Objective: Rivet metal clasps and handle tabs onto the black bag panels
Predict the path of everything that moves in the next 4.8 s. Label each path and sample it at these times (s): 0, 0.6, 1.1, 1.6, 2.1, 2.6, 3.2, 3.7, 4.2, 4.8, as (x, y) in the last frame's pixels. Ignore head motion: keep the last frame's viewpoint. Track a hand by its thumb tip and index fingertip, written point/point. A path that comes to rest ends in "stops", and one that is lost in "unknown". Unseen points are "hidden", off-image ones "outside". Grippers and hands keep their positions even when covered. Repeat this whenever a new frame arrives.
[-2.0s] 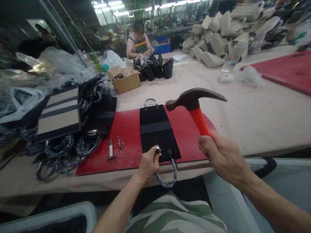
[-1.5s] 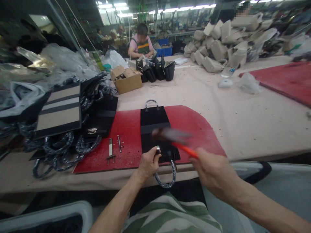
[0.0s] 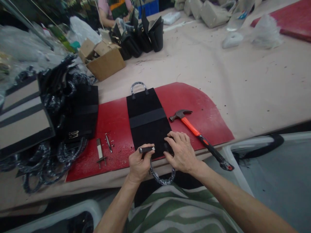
claw hammer with orange handle: (197, 133) (197, 133) (196, 132) (197, 142) (208, 131) (197, 134) stops
flat steel punch: (147, 150) (150, 149) (152, 146) (155, 145) (156, 143) (155, 143) (143, 145) (114, 133) stops
two-pronged metal tool: (101, 153) (101, 153) (101, 153) (101, 153) (101, 153) (101, 153) (101, 153) (101, 153) (98, 146) (95, 146)
left hand: (151, 149)/(152, 146) (154, 148)/(155, 145) (155, 148)/(157, 145) (156, 148)/(159, 146) (156, 148)/(158, 145) (157, 148)/(158, 145) (147, 146)/(149, 143) (117, 140)/(116, 140) (99, 149)/(97, 155) (100, 149)/(98, 152)
right hand: (165, 152)/(164, 140) (165, 152)/(165, 140) (191, 140)/(192, 134) (192, 137)/(193, 142) (215, 153)/(223, 162) (197, 137)/(203, 147) (163, 154)/(161, 139) (164, 153)/(161, 138) (163, 149)/(161, 138) (163, 149)/(161, 137)

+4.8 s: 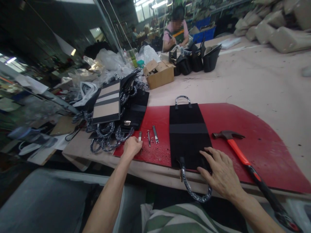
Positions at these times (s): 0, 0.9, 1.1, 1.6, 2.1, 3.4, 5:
claw hammer with orange handle: (247, 163) (247, 163) (247, 163) (247, 163) (247, 163) (310, 184) (287, 163)
thin metal rod punch: (149, 138) (149, 138) (160, 141) (186, 151) (190, 154) (193, 158) (167, 134)
left hand: (141, 141)/(139, 144) (151, 135)/(148, 138) (162, 137)/(159, 136) (188, 151)/(187, 150) (192, 157)/(195, 157) (192, 160)/(196, 160) (166, 135)/(167, 137)
right hand: (201, 165)/(201, 153) (200, 169)/(200, 154) (200, 169)/(200, 154) (199, 169)/(200, 153) (204, 167)/(205, 155) (284, 190)/(276, 199) (227, 190)/(223, 174)

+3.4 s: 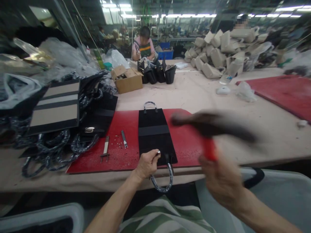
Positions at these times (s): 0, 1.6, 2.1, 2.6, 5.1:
claw hammer with orange handle: (210, 150) (203, 143) stops
black bag panel with wrapped handles: (155, 135) (157, 136) (109, 176) outside hidden
thin metal rod punch: (158, 153) (136, 136) (133, 140) stops
black bag panel with clasp and tan backing: (56, 105) (56, 105) (56, 105) (56, 105) (95, 82)
left hand: (157, 155)/(161, 154) (134, 137)/(136, 139) unknown
right hand: (203, 158)/(201, 166) (181, 172)/(179, 162) unknown

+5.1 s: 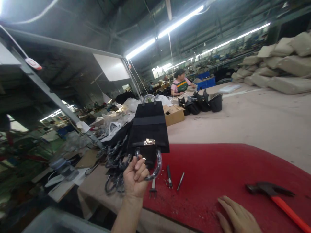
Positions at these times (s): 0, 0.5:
black bag panel with clasp and tan backing: (149, 126) (203, 174)
left hand: (137, 158)/(139, 158) (208, 218)/outside
right hand: (222, 213)/(218, 200) (243, 223)/(238, 209)

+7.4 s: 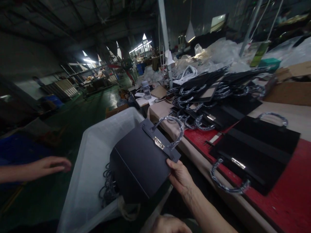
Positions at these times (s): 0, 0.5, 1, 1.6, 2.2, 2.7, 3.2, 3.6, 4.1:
dark gray bag panel with clasp straps: (141, 162) (150, 173) (150, 175) (153, 173) (164, 170) (190, 172) (199, 173) (195, 179) (184, 171)
left hand: (184, 220)/(173, 199) (155, 148)/(157, 132) (144, 131)/(140, 133) (144, 129)/(141, 131) (166, 136)/(160, 132) (170, 146)/(166, 148) (155, 183)/(155, 195) (160, 188)/(158, 183) (154, 177)/(153, 166)
right hand: (167, 160)/(165, 153) (176, 171)/(172, 157) (179, 177)/(170, 165) (187, 168)/(176, 164) (205, 170)/(193, 168) (244, 184)/(235, 175) (275, 196)/(262, 182) (265, 210)/(259, 196) (259, 222)/(254, 207)

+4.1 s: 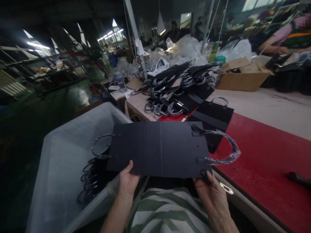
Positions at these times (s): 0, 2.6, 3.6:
dark gray bag panel with clasp straps: (158, 149) (155, 133) (224, 108)
left hand: (132, 161)/(131, 153) (197, 168)/(206, 171) unknown
right hand: (206, 167)/(204, 160) (299, 92)/(298, 79) (282, 156)/(283, 160)

